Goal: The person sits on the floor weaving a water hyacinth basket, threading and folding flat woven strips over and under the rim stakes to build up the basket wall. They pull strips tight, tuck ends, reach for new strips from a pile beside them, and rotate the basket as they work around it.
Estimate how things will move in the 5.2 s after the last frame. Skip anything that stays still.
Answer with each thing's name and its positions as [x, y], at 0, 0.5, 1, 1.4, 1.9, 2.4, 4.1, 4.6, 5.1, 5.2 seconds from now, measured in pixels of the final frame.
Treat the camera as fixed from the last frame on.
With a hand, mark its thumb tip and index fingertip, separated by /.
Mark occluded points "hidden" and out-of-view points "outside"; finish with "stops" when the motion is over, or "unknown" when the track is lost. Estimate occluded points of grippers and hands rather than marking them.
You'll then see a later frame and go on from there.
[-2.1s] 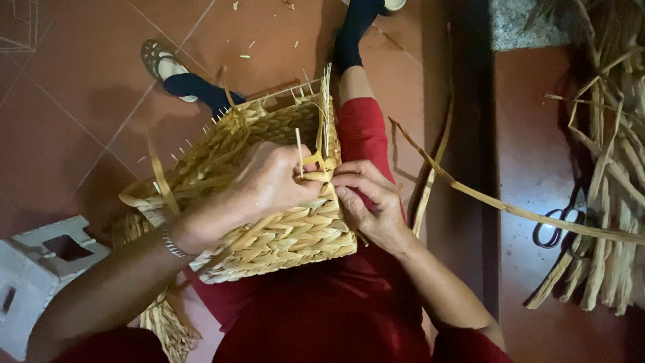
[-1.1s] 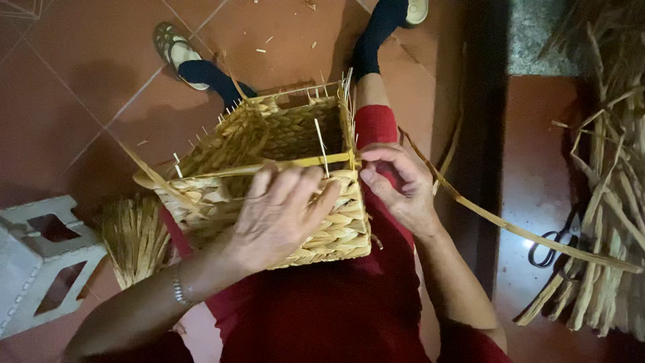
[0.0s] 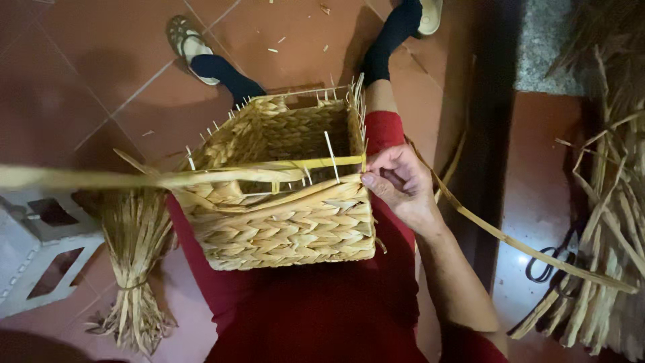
woven water hyacinth basket: [282, 184] [278, 185] [277, 180] [270, 184] [266, 194] [269, 177] [275, 180] [274, 191] [272, 202] [271, 204]
long wide water hyacinth strip: [151, 180] [202, 226] [179, 149] [140, 168] [177, 207] [215, 215] hidden hidden outside outside
narrow water hyacinth strip: [272, 207] [288, 206] [216, 209] [222, 189] [332, 293] [351, 264] [351, 264] [384, 290] [318, 294] [262, 293]
left hand: [238, 296]/[252, 261] [270, 221]/[263, 195] [50, 195]/[45, 183] [34, 228]/[13, 202] [153, 235]/[147, 211] [320, 185]/[325, 162] [321, 207]/[336, 184] [359, 217]/[370, 212] [348, 170]/[345, 149] [327, 162]/[330, 158]
right hand: [368, 178]/[376, 164] [371, 178]/[372, 169] [348, 183]/[333, 181] [339, 174]/[334, 164] [354, 245]/[341, 243] [379, 153]/[371, 143] unknown

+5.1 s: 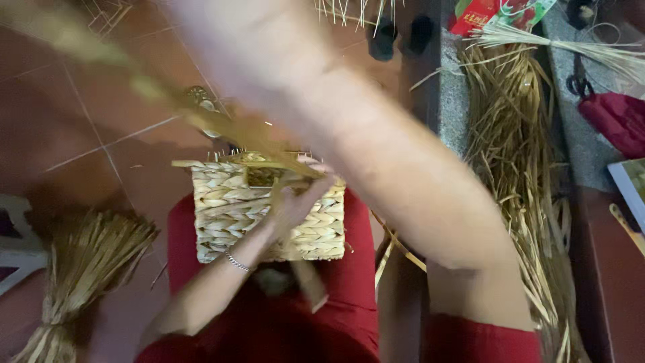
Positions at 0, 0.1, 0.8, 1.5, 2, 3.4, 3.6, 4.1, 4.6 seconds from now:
woven water hyacinth basket: [268, 207] [267, 208] [269, 199] [272, 198] stops
long wide water hyacinth strip: [192, 109] [182, 130] [239, 130] [242, 164] [211, 173] [211, 183] [243, 179] stops
narrow water hyacinth strip: [302, 267] [258, 263] [228, 202] [232, 212] [192, 221] [192, 210] [213, 204] stops
left hand: [328, 188]/[327, 175] [315, 180]/[316, 180] [301, 184]/[305, 153] [307, 192]/[320, 201] [274, 190]/[273, 181] [271, 192]/[277, 168] [308, 198]/[312, 180] [309, 207]/[320, 186] [286, 157]/[294, 152]
right hand: outside/[6, 7] [25, 45]/[48, 57] [333, 183]/[334, 171] [330, 177]/[331, 168] [330, 175]/[332, 172] [319, 200]/[322, 189] [326, 209]/[327, 198] [326, 209]/[324, 197] [319, 217]/[322, 203]

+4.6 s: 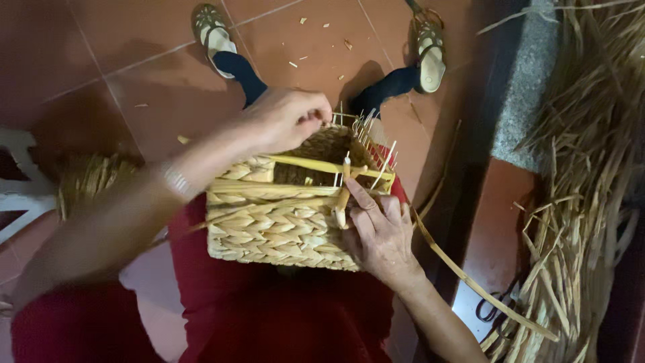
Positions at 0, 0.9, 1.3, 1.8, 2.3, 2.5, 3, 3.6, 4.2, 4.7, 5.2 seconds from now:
woven water hyacinth basket: [294, 194] [294, 192] [300, 187] [302, 188] [303, 191] [304, 190] [305, 190] [303, 192] [304, 192] [301, 193] [307, 199]
long wide water hyacinth strip: [257, 190] [257, 190] [257, 190] [257, 190] [232, 188] [222, 187] [233, 196] [226, 197] [225, 171] [206, 173] [146, 204]
narrow water hyacinth strip: [227, 215] [227, 215] [227, 215] [227, 215] hidden hidden hidden [186, 252] [193, 223] [197, 202] [289, 222]
left hand: [315, 140]/[325, 134] [284, 150]/[302, 131] [320, 166]/[326, 171] [312, 183]/[308, 181] [306, 171]/[308, 157] [307, 189]/[317, 166] [309, 225]/[308, 212] [315, 239]/[318, 206] [321, 190]/[320, 178] [307, 163]/[319, 150] [325, 201]/[336, 202]
right hand: [348, 227]/[355, 215] [383, 216]/[397, 207] [391, 204]/[400, 176] [386, 200]/[395, 175] [387, 198]/[395, 174] [387, 198]/[397, 175] [363, 231]/[353, 229] [367, 213]/[383, 194] [384, 196]/[396, 193] [380, 201]/[394, 200] [380, 226]/[394, 224]

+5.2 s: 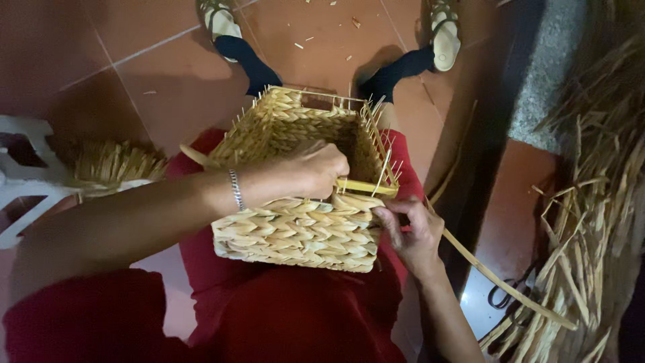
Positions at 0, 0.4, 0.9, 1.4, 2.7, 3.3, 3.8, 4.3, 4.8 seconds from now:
long wide water hyacinth strip: [131, 186] hidden hidden hidden [374, 210] [394, 219] [407, 267] [404, 234] [380, 220]
narrow water hyacinth strip: [276, 204] [345, 220] [347, 227] [352, 239] [355, 242] [345, 237] [349, 243] [349, 250] [356, 259]
left hand: [321, 184]/[333, 185] [350, 203]/[369, 182] [364, 174]/[368, 165] [372, 181]/[380, 167] [354, 178]/[351, 175] [352, 175]/[350, 172] [351, 174]/[359, 164] [333, 240]/[354, 229] [343, 217]/[348, 200]
right hand: [375, 209]/[389, 206] [355, 241]/[362, 234] [349, 232]/[361, 215] [388, 209]/[388, 186] [381, 237]/[389, 208] [385, 260]/[374, 243] [457, 316]/[452, 296] [425, 279]/[450, 229] [374, 231]/[387, 225]

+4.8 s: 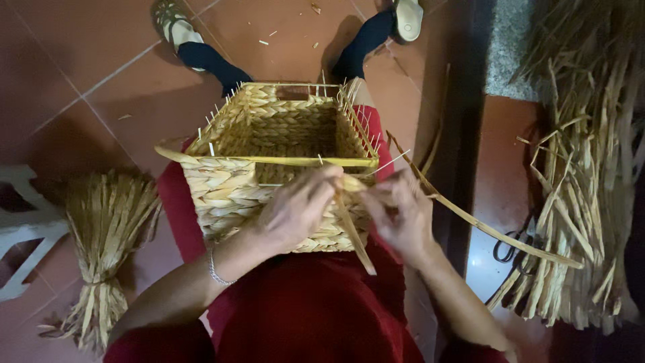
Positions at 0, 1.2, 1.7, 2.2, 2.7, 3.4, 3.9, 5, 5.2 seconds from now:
long wide water hyacinth strip: [368, 190] hidden [353, 181] [382, 179] [371, 182] [467, 194] [353, 122] [356, 205] [352, 215]
narrow water hyacinth strip: [353, 232] [362, 226] [359, 225] [347, 203] [361, 195] [379, 184] [337, 212] [343, 206] [343, 206]
left hand: [331, 193]/[333, 176] [349, 187]/[353, 176] [337, 187]/[338, 186] [348, 167]/[351, 162] [349, 169]/[343, 169] [346, 179]/[349, 170] [343, 182]/[351, 172] [345, 170]/[352, 170] [339, 165]/[345, 162]
right hand: [363, 200]/[374, 192] [353, 194]/[370, 174] [363, 185]/[382, 185] [352, 221]/[376, 190] [387, 194]/[395, 181] [435, 205]/[441, 200] [355, 199]/[355, 186] [367, 197]/[371, 182] [385, 179]/[377, 171]

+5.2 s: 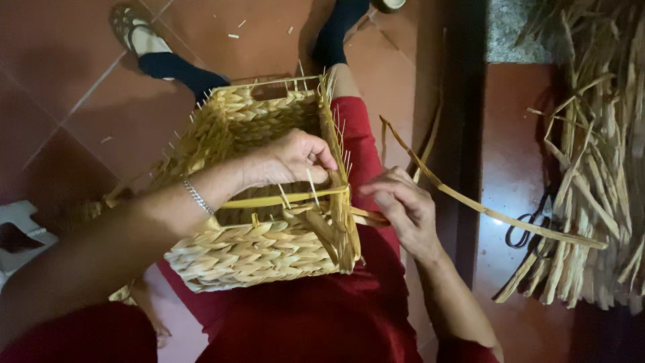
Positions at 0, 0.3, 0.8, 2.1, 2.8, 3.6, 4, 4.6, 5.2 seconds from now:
long wide water hyacinth strip: [345, 227] [335, 231] [352, 201] [382, 158] [364, 143] [374, 185] [369, 203] hidden hidden
narrow water hyacinth strip: [322, 232] [322, 232] [322, 232] [373, 227] [371, 229] [374, 217] [375, 220] [374, 218] [368, 191]
left hand: [323, 177]/[329, 172] [332, 183]/[331, 175] [333, 172]/[335, 172] [332, 220]/[323, 214] [332, 237]/[345, 186] [332, 197]/[337, 177] [330, 190]/[329, 193] [342, 193]/[353, 166] [338, 196]/[356, 158]
right hand: [369, 197]/[360, 189] [349, 193]/[348, 175] [360, 185]/[358, 184] [367, 196]/[368, 188] [366, 193]/[365, 190] [366, 190]/[377, 180] [376, 206]/[382, 204] [364, 231]/[366, 189] [365, 189]/[366, 179]

